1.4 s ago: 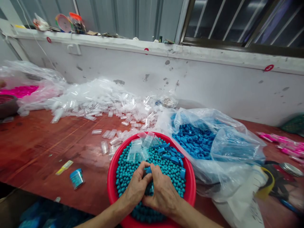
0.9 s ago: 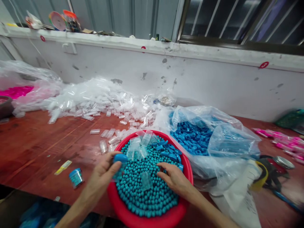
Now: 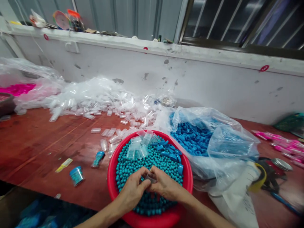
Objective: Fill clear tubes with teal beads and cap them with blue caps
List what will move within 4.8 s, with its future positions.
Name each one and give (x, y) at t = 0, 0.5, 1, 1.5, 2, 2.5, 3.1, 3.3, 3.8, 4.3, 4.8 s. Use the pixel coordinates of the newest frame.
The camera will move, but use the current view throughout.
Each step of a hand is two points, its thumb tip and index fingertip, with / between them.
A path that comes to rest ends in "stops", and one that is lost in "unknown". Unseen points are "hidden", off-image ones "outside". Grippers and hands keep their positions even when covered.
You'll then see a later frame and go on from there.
clear plastic tube: (151, 179) (154, 179) (155, 169) (156, 172) (153, 166) (148, 169) (152, 174) (153, 174) (153, 176) (150, 176) (149, 177)
blue cap: hidden hidden hidden (166, 160) (170, 170) (156, 174) (155, 166) (156, 165) (155, 167) (152, 169) (151, 169)
left hand: (150, 181)/(153, 181) (162, 174)/(158, 175) (159, 165)/(157, 166) (163, 167)/(159, 165) (157, 163)/(154, 162) (151, 164)/(149, 163) (156, 172)/(153, 171) (155, 172)/(153, 169) (154, 171)/(155, 162) (154, 176)/(156, 164) (154, 172)/(153, 166)
right hand: (147, 189)/(149, 181) (174, 163)/(171, 159) (172, 158)/(169, 160) (171, 161)/(168, 158) (166, 177)/(167, 172) (156, 182)/(153, 178) (157, 170)/(154, 158) (156, 167)/(152, 160) (159, 169)/(154, 176) (156, 172)/(156, 180) (160, 165)/(158, 158)

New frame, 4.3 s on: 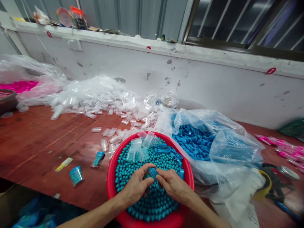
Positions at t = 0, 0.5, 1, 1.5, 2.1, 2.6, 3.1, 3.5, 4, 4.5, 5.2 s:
clear plastic tube: (150, 180) (149, 181) (148, 176) (147, 178) (94, 168) (92, 173) (90, 177) stops
blue cap: (152, 172) (152, 173) (149, 168) (148, 170) (98, 160) (96, 165) (94, 169) stops
clear plastic tube: hidden hidden hidden hidden hidden (146, 152) (158, 188) (147, 163) (150, 170) (149, 175) (149, 173)
left hand: (154, 180)/(156, 168) (155, 176)/(154, 169) (153, 173)/(154, 162) (151, 172)/(152, 170) (101, 161)/(101, 156) (98, 160)/(99, 154) (136, 162)/(144, 161) (141, 159)/(145, 158) (155, 169)/(156, 167) (154, 172)/(152, 172) (155, 170)/(154, 165)
right hand: (157, 176)/(156, 184) (161, 169)/(158, 162) (143, 197)/(151, 161) (140, 193)/(147, 165) (152, 164)/(150, 155) (149, 158)/(146, 148) (161, 189)/(153, 179) (150, 168)/(148, 162) (153, 172)/(150, 162) (162, 153)/(159, 154) (157, 166)/(156, 168)

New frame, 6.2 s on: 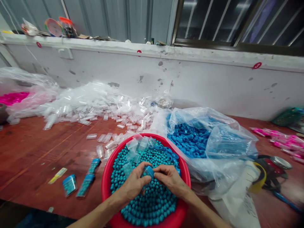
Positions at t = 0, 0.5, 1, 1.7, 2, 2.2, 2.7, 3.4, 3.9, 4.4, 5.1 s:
clear plastic tube: (146, 178) (144, 179) (146, 179) (147, 181) (148, 180) (148, 178) (148, 180) (147, 181) (106, 174) (98, 174) (98, 174)
blue cap: (149, 171) (146, 170) (146, 170) (147, 172) (148, 171) (148, 169) (151, 175) (147, 173) (110, 167) (99, 168) (99, 168)
clear plastic tube: (128, 169) (128, 169) (128, 169) (128, 169) (128, 169) (128, 169) (128, 169) (128, 169) (128, 169) (133, 171) (139, 174)
left hand: (152, 178)/(153, 167) (151, 172)/(149, 167) (150, 175)/(150, 163) (150, 177)/(151, 164) (151, 177)/(151, 163) (150, 176)/(150, 161) (151, 181)/(150, 163) (150, 176)/(151, 173) (111, 169)/(113, 162) (117, 166)/(121, 160) (135, 173)/(140, 170)
right hand: (155, 174)/(152, 175) (157, 173)/(153, 165) (142, 200)/(146, 163) (143, 196)/(147, 165) (144, 195)/(147, 164) (145, 192)/(150, 162) (153, 170)/(148, 169) (142, 199)/(145, 168) (141, 190)/(140, 172) (128, 176)/(126, 170) (147, 189)/(143, 180)

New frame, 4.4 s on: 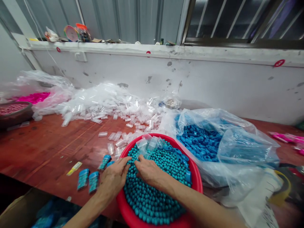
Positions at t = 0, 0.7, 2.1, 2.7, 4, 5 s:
clear plastic tube: (143, 170) (148, 173) (155, 178) (152, 174) (148, 175) (153, 181)
blue cap: hidden hidden hidden hidden (155, 179) (161, 166)
left hand: (127, 164)/(131, 158) (145, 172)/(149, 169) (158, 173)/(155, 175) (156, 170)/(153, 169) (154, 169)/(152, 166) (158, 177)/(157, 174)
right hand: (138, 174)/(136, 168) (156, 188)/(152, 179) (161, 168)/(159, 168) (167, 161)/(164, 160) (163, 182)/(161, 180) (165, 169)/(161, 163)

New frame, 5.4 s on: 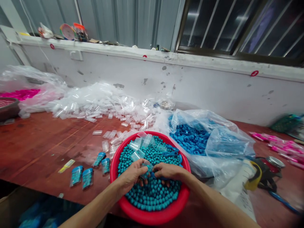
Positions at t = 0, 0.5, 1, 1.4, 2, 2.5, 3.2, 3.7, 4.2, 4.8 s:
clear plastic tube: (146, 170) (145, 169) (146, 171) (146, 171) (144, 173) (146, 172) (147, 172) (147, 172) (143, 171) (98, 159)
blue cap: (155, 169) (155, 162) (150, 162) (149, 162) (146, 164) (148, 164) (149, 164) (148, 163) (143, 163) (100, 153)
left hand: (151, 167)/(149, 166) (149, 165)/(148, 165) (150, 166)/(149, 165) (150, 166)/(150, 160) (149, 166)/(149, 161) (149, 165)/(148, 162) (151, 166)/(150, 161) (150, 167)/(151, 160) (142, 164)/(144, 160) (116, 156)/(120, 150)
right hand: (155, 176)/(152, 176) (156, 160)/(152, 161) (152, 159)/(149, 163) (152, 160)/(146, 161) (150, 165)/(145, 167) (154, 164)/(154, 154) (153, 160)/(151, 152) (142, 183)/(145, 160) (142, 183)/(144, 158) (136, 163)/(135, 160)

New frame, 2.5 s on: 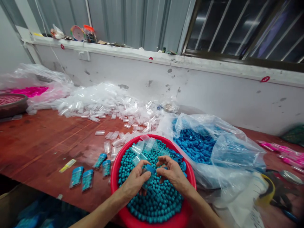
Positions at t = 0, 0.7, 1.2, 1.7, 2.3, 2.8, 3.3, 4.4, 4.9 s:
clear plastic tube: (148, 177) (150, 178) (150, 177) (145, 176) (100, 160) stops
blue cap: (150, 169) (152, 169) (150, 168) (146, 167) (103, 154) stops
clear plastic tube: hidden hidden hidden hidden (137, 160) (147, 168) (158, 178) (153, 185) (147, 174)
left hand: (153, 171)/(151, 167) (154, 173)/(153, 167) (153, 174)/(154, 166) (145, 170)/(147, 165) (119, 159)/(122, 153) (142, 178)/(149, 173) (158, 182)/(158, 184) (161, 187)/(155, 188) (153, 169)/(150, 172)
right hand: (157, 170)/(158, 159) (157, 166)/(154, 156) (145, 190)/(148, 165) (144, 190)/(147, 162) (139, 167)/(137, 164) (157, 176)/(153, 172) (165, 186)/(158, 179) (161, 190)/(161, 189) (168, 172)/(162, 176)

